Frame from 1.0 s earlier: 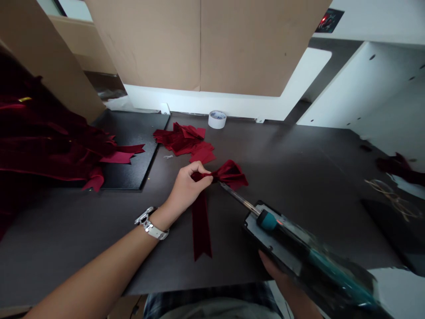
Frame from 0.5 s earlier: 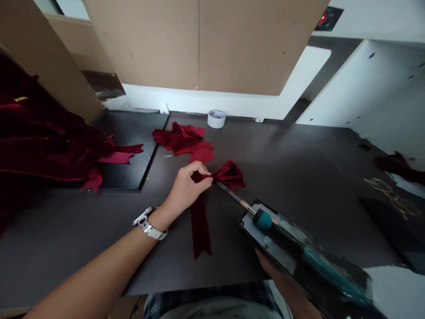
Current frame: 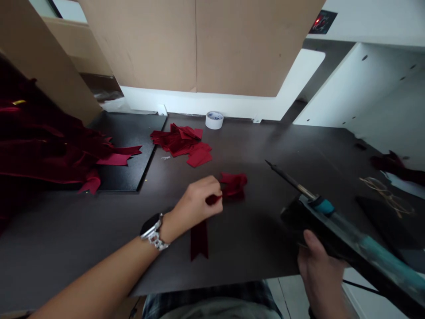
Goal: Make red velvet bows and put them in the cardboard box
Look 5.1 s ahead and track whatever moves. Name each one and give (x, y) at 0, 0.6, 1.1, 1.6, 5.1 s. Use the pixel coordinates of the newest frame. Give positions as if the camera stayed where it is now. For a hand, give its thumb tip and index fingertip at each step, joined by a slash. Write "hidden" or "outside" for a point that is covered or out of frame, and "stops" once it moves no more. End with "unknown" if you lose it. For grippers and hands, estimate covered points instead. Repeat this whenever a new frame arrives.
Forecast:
red velvet bow: (220, 192) (226, 210) (224, 209) (229, 208) hidden
teal soldering iron with black stand: (349, 241) (361, 234) (336, 181) (319, 170) (316, 169)
left hand: (218, 196)/(217, 202) (229, 222)/(223, 230) (225, 214)/(228, 214) (227, 225)/(226, 229) unknown
right hand: (301, 228)/(318, 217) (315, 217)/(329, 209) (304, 177)/(314, 173) (291, 167)/(302, 164) unknown

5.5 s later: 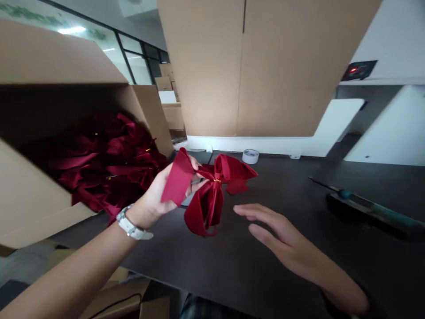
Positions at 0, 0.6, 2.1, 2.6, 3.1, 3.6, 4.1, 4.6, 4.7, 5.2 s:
red velvet bow: (165, 174) (252, 204) (248, 234) stops
short red velvet strip: hidden hidden (227, 184) (256, 200) (250, 206) (254, 206) (257, 202) stops
right hand: (248, 224)/(235, 211) (263, 210)/(257, 210) (257, 205)/(253, 207) (257, 200)/(258, 202) (259, 203)/(255, 203) (256, 207)/(254, 204) (259, 197)/(262, 203) (260, 195)/(266, 204) (261, 194)/(265, 203) (251, 202)/(247, 197)

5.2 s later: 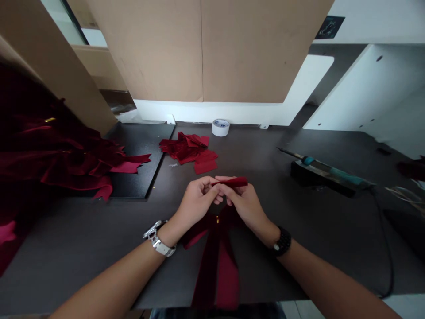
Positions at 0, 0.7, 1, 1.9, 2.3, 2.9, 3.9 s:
red velvet bow: (218, 222) (218, 222) (218, 221) (223, 203) (223, 206) (221, 206) (221, 201)
short red velvet strip: (229, 183) (230, 180) (235, 178) (228, 201) (230, 199) (227, 199) (226, 191)
left hand: (225, 185)/(224, 189) (224, 184)/(223, 188) (223, 220)/(216, 205) (218, 205)/(217, 198) (226, 217)/(219, 202) (222, 214)/(220, 201) (222, 207)/(219, 196)
right hand: (220, 185)/(215, 179) (223, 183)/(226, 184) (229, 182)/(231, 185) (224, 209)/(229, 207) (222, 210)/(227, 209) (221, 210)/(221, 207) (220, 195)/(222, 194)

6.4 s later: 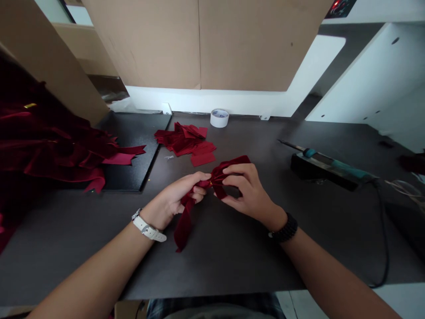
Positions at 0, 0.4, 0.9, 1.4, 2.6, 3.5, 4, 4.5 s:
red velvet bow: (212, 183) (216, 187) (217, 188) (221, 187) (224, 178) (224, 184) (214, 177) (215, 177)
left hand: (211, 176)/(205, 179) (220, 182)/(214, 187) (221, 184)/(215, 188) (223, 189)/(219, 189) (222, 191)/(216, 200) (225, 183)/(223, 181) (217, 175)/(215, 173) (218, 177)/(216, 174)
right hand: (221, 190)/(219, 187) (220, 192)/(220, 196) (217, 191)/(221, 195) (219, 189)/(228, 190) (224, 175)/(234, 180) (224, 181)/(230, 184) (293, 193)/(289, 192) (297, 169)/(310, 164)

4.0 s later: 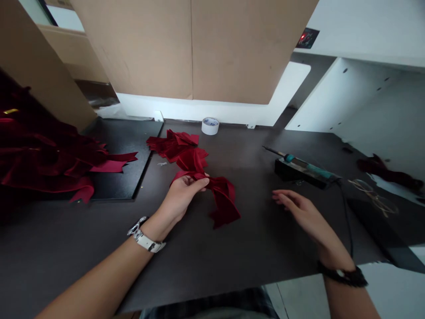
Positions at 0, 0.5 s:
right hand: (277, 194)/(274, 193) (280, 172)/(291, 168)

